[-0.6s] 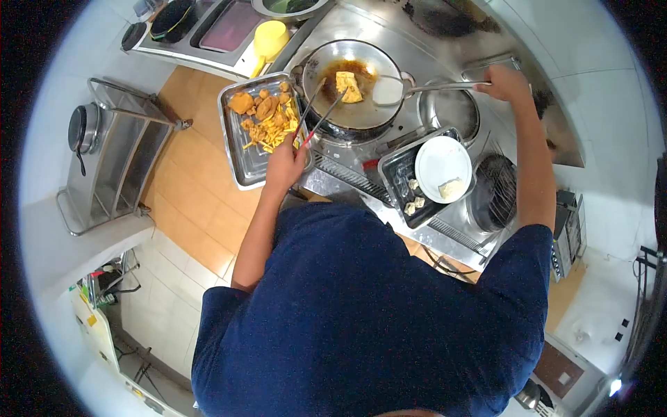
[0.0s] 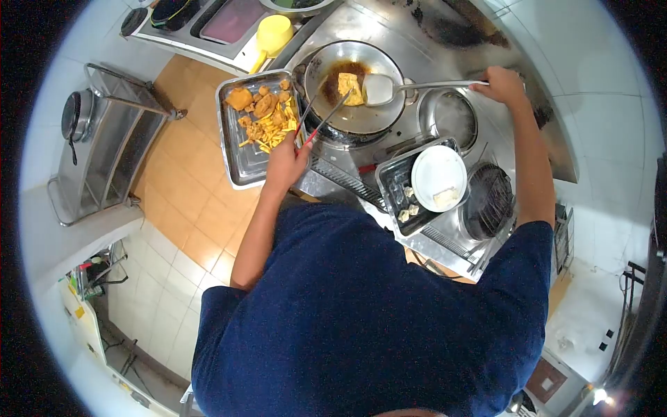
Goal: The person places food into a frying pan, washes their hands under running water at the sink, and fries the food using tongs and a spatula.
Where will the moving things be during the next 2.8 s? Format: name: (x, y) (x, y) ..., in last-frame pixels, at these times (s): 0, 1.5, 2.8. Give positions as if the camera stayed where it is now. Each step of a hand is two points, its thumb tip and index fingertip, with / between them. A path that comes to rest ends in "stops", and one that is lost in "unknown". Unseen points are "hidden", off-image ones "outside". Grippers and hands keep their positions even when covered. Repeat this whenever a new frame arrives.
metal tongs with red handles: (318, 116) (339, 106) (336, 107)
long metal spatula: (427, 84) (406, 149) (391, 143)
left hand: (310, 144)/(296, 140) (328, 131)/(318, 115) (329, 134)/(317, 120)
right hand: (474, 89)/(487, 82) (399, 201)/(412, 182) (382, 193)/(395, 175)

